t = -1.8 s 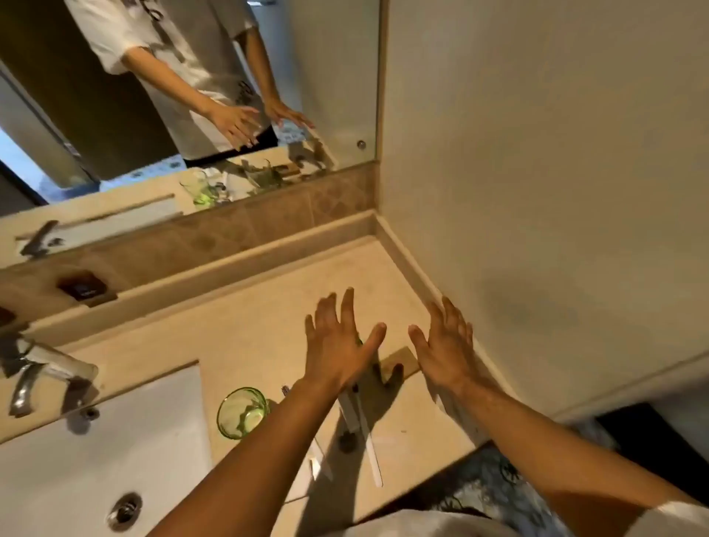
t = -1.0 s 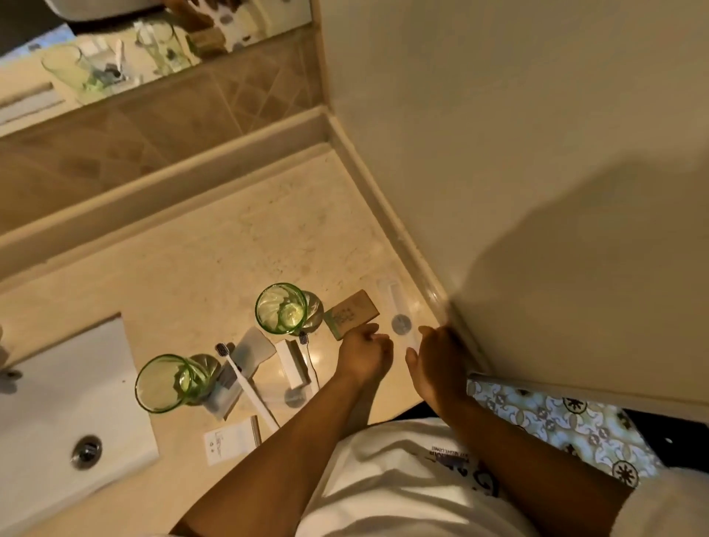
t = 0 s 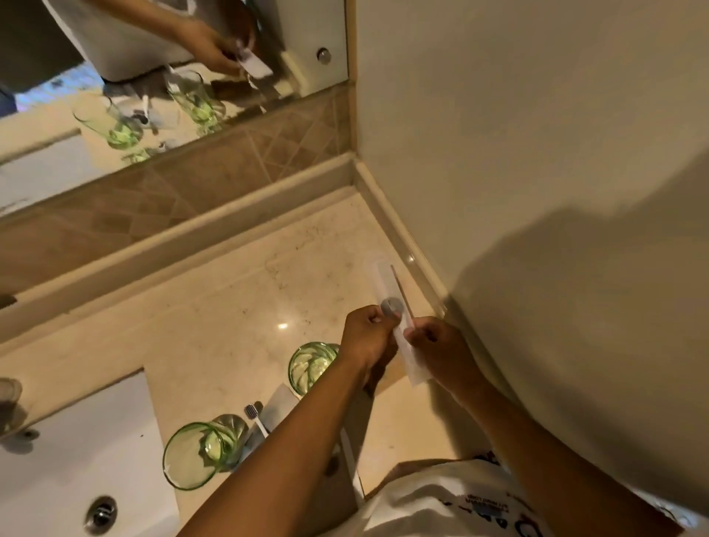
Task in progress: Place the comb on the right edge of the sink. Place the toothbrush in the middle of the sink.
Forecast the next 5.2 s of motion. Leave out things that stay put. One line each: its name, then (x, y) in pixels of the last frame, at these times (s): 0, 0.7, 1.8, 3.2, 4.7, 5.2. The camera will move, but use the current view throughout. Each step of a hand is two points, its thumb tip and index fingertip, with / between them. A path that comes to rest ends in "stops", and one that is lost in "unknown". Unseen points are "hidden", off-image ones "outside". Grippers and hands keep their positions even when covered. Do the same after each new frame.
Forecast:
comb in translucent sleeve with grey dot: (399, 319) (356, 244) (365, 234) (369, 230) stops
left hand: (396, 315)/(393, 326) (352, 239)/(346, 247) (352, 231)/(349, 217) (275, 353)/(276, 352) (328, 495)/(332, 465) (343, 469)/(353, 477)
right hand: (404, 327)/(406, 341) (372, 268)/(371, 280) (362, 285)/(369, 261) (375, 363)/(372, 359) (352, 459)/(359, 442) (355, 463)/(358, 447)

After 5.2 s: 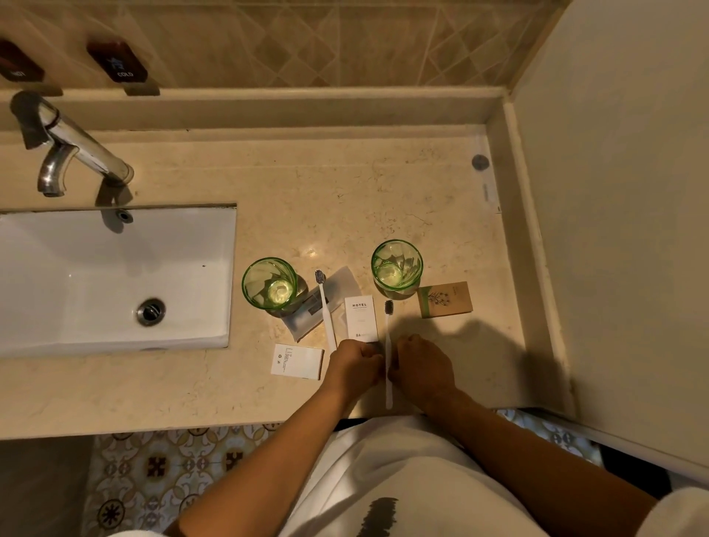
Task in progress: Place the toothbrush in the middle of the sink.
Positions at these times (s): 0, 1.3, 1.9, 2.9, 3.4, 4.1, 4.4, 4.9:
toothbrush in translucent sleeve with grey dot: hidden (402, 331) (414, 331) (412, 190) (450, 164) (448, 167) (447, 169) (453, 171)
white toothbrush with grey bristles: (389, 354) (369, 325) hidden (365, 362) stops
left hand: (380, 360)/(390, 368) (387, 352)/(388, 360) (412, 338)/(413, 342) (395, 189)/(395, 209) (440, 163)/(428, 181) (438, 175)/(438, 158) (439, 181)/(441, 160) (447, 178)/(450, 157)
right hand: (389, 362)/(396, 352) (416, 348)/(423, 348) (436, 340)/(436, 343) (431, 216)/(430, 230) (457, 195)/(459, 215) (450, 198)/(460, 186) (441, 194)/(452, 178) (449, 197)/(458, 182)

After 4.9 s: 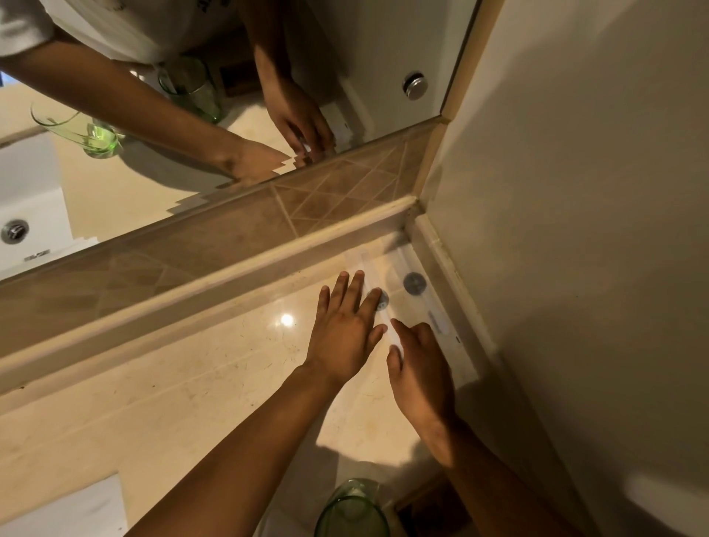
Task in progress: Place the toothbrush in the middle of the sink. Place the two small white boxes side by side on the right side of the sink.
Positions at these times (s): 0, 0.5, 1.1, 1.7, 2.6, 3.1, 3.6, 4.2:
toothbrush in translucent sleeve with grey dot: (384, 311) (383, 297) stops
small white box: outside outside outside outside outside outside (291, 505) (322, 318)
left hand: (380, 322)/(375, 288) (367, 349)/(357, 331) outside outside outside outside (281, 536)/outside (307, 322)/(316, 309)
right hand: (392, 348)/(396, 322) (395, 378)/(394, 360) (418, 517)/(403, 503) outside outside outside outside/(298, 516) (336, 334)/(336, 310)

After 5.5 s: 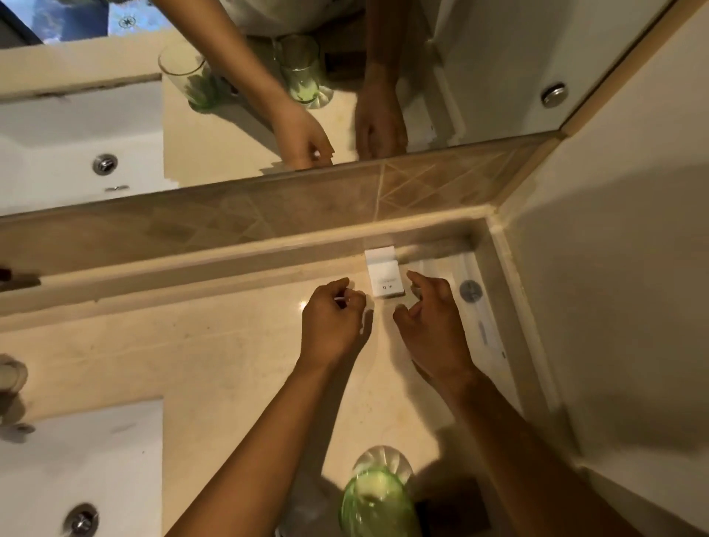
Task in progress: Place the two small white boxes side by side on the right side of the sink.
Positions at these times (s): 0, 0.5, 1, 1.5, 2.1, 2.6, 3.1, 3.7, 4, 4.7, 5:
small white box: outside outside outside outside outside outside (341, 513) (329, 319) (333, 296) (342, 295) (341, 295)
left hand: (357, 290)/(349, 279) (244, 509)/(264, 497) outside outside outside outside (288, 516)/(302, 503) (305, 338)/(303, 331) (320, 316)/(318, 314) (339, 313)/(327, 323) (337, 320)/(329, 295)
right hand: (398, 305)/(408, 272) (303, 507)/(285, 490) outside outside outside outside outside/(335, 474) (338, 340)/(347, 326) (337, 320)/(344, 296) (341, 322)/(358, 297) (397, 295)/(399, 278)

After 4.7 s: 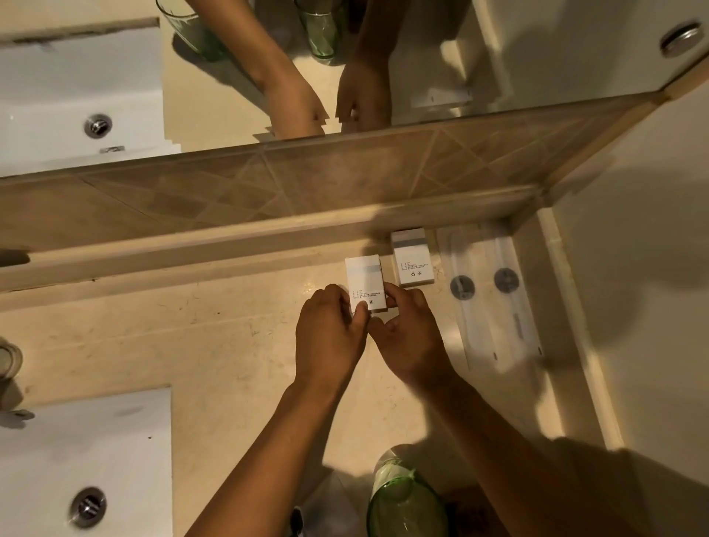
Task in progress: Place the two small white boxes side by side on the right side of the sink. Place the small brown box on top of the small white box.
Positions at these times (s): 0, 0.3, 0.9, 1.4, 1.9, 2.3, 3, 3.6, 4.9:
small white box: (366, 282) (366, 283) (376, 261) (378, 261) (378, 272) stops
small brown box: (477, 513) (477, 513) (477, 513) (477, 513) (477, 513) (477, 513) (486, 521) (531, 419) (391, 247)
left hand: (363, 302)/(350, 313) (361, 310)/(353, 282) (373, 289)/(379, 263) (376, 296)/(380, 249) (351, 406)/(360, 390) outside outside (514, 482)/(483, 421) (372, 273)/(360, 252)
right hand: (365, 312)/(382, 285) (429, 285)/(431, 265) (409, 285)/(414, 255) (406, 290)/(422, 249) (442, 386)/(432, 359) (471, 516)/(454, 482) outside/(518, 518) (539, 451)/(570, 403) (411, 265)/(414, 241)

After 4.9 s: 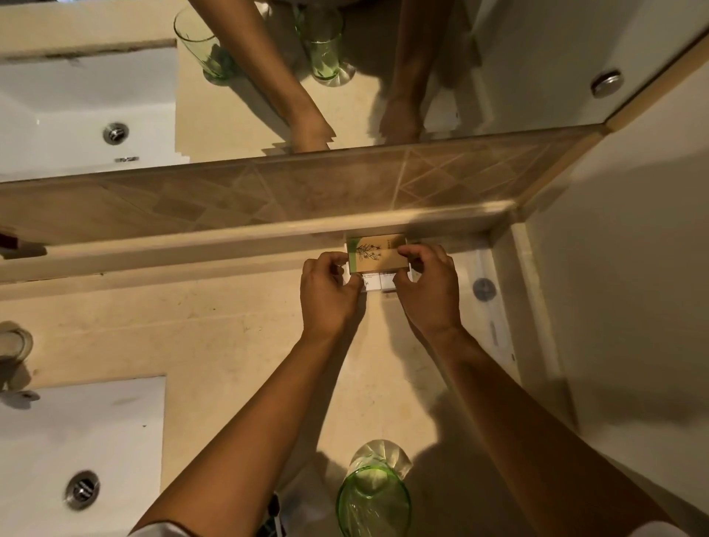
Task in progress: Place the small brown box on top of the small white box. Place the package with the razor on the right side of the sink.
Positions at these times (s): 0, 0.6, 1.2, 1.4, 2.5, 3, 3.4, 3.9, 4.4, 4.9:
razor in frosted packet: (286, 504) (286, 504) (286, 504) (286, 504) (289, 522) outside outside (219, 469) (264, 358) (319, 295)
left hand: (356, 276)/(347, 257) (302, 436)/(323, 440) outside outside outside outside outside (156, 534)/(170, 520) (233, 377)/(239, 390) (283, 307)/(289, 297)
right hand: (394, 271)/(397, 249) (425, 425)/(412, 413) outside outside outside/(263, 527) outside outside outside (250, 387)/(251, 401) (305, 303)/(311, 308)

